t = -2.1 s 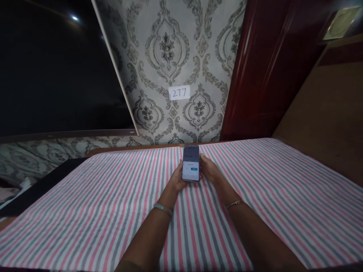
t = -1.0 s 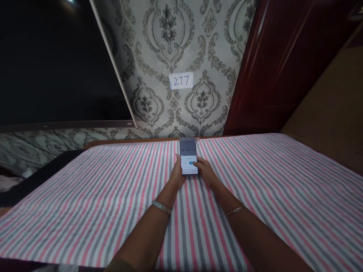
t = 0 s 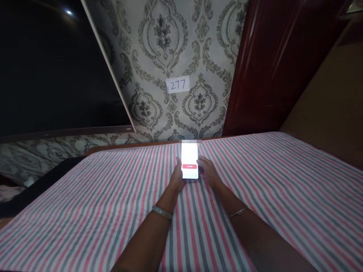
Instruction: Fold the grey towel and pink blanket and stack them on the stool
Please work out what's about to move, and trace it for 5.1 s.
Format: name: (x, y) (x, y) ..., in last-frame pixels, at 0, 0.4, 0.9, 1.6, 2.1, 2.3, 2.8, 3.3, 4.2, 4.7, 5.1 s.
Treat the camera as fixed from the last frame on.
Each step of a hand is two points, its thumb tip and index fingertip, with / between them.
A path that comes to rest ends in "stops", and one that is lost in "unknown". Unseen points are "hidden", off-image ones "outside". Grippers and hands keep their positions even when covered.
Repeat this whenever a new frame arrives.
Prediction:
left hand: (178, 156)/(192, 155) (186, 159)/(194, 157) (185, 157)/(196, 160) (181, 156)/(194, 157) (179, 156)/(192, 155) stops
right hand: (195, 161)/(195, 163) (200, 157)/(202, 161) (202, 155)/(204, 160) (195, 162)/(197, 164) (197, 162)/(196, 163) (194, 164)/(194, 165) stops

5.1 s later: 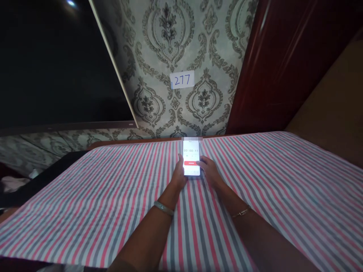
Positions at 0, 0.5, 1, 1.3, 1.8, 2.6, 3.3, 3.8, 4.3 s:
left hand: (180, 153)/(193, 152) (180, 153)/(194, 153) (181, 153)/(194, 152) (181, 152)/(196, 152) (188, 155)/(199, 155) (190, 155)/(198, 154) (187, 155)/(195, 153) (186, 154)/(195, 152) (185, 154)/(192, 150)
right hand: (196, 162)/(197, 164) (195, 163)/(197, 164) (198, 159)/(199, 164) (199, 158)/(200, 164) (204, 155)/(203, 162) (202, 156)/(203, 163) (200, 158)/(201, 162) (200, 158)/(200, 162) (196, 163)/(194, 161)

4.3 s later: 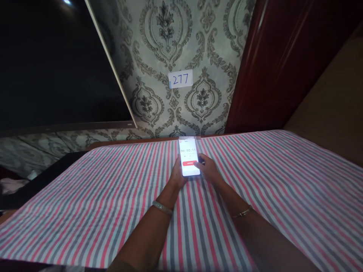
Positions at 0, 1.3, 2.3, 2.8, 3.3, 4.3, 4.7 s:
right hand: (195, 163)/(193, 160) (195, 164)/(193, 161) (195, 164)/(194, 161) (195, 161)/(194, 161) (196, 161)/(194, 161) (194, 160)/(189, 150) (194, 160)/(189, 151)

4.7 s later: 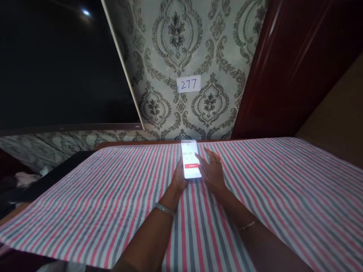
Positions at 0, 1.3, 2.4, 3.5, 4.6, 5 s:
smartphone: (191, 160) (188, 159) (187, 159) (187, 159) (201, 166) (202, 167)
left hand: (186, 157)/(192, 154) (179, 156)/(189, 153) (176, 155)/(187, 151) (176, 156)/(186, 152) (189, 158)/(204, 160) (192, 158)/(205, 159)
right hand: (200, 164)/(195, 154) (203, 166)/(192, 155) (201, 166)/(190, 160) (202, 166)/(190, 158) (210, 158)/(206, 157) (209, 157)/(210, 160)

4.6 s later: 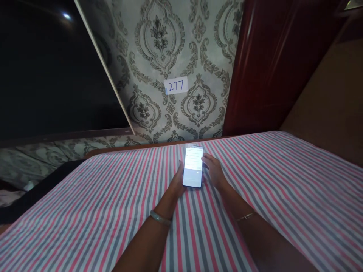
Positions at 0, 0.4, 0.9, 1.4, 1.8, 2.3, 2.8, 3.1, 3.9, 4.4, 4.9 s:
smartphone: (193, 167) (194, 168) (195, 168) (190, 165) (189, 166) (189, 165) (187, 164) (186, 163) (185, 162) (188, 164) (189, 164)
left hand: (181, 160)/(196, 161) (184, 160)/(197, 160) (183, 161)/(197, 161) (178, 159)/(193, 157) (179, 159)/(193, 157) (178, 159)/(192, 157) (175, 159)/(187, 156) (174, 159)/(188, 156) (173, 158)/(187, 154) (176, 159)/(189, 156) (180, 159)/(189, 156)
right hand: (201, 158)/(197, 158) (200, 158)/(202, 161) (202, 157)/(201, 160) (196, 162)/(196, 163) (195, 164)/(195, 163) (196, 164)/(195, 163) (192, 168)/(192, 168) (192, 170)/(190, 166) (191, 168)/(190, 159) (191, 167)/(192, 166) (191, 166)/(194, 167)

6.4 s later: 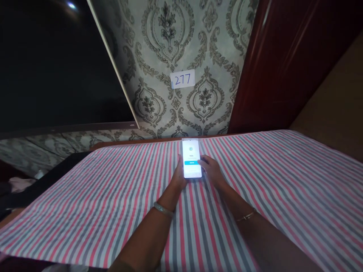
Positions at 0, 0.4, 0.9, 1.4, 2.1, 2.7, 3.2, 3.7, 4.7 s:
left hand: (180, 153)/(194, 151) (182, 154)/(195, 152) (183, 154)/(196, 153) (183, 154)/(194, 152) (175, 153)/(187, 149) stops
right hand: (198, 161)/(198, 163) (195, 163)/(198, 163) (197, 159)/(201, 165) (198, 159)/(199, 164) (195, 162)/(189, 152) stops

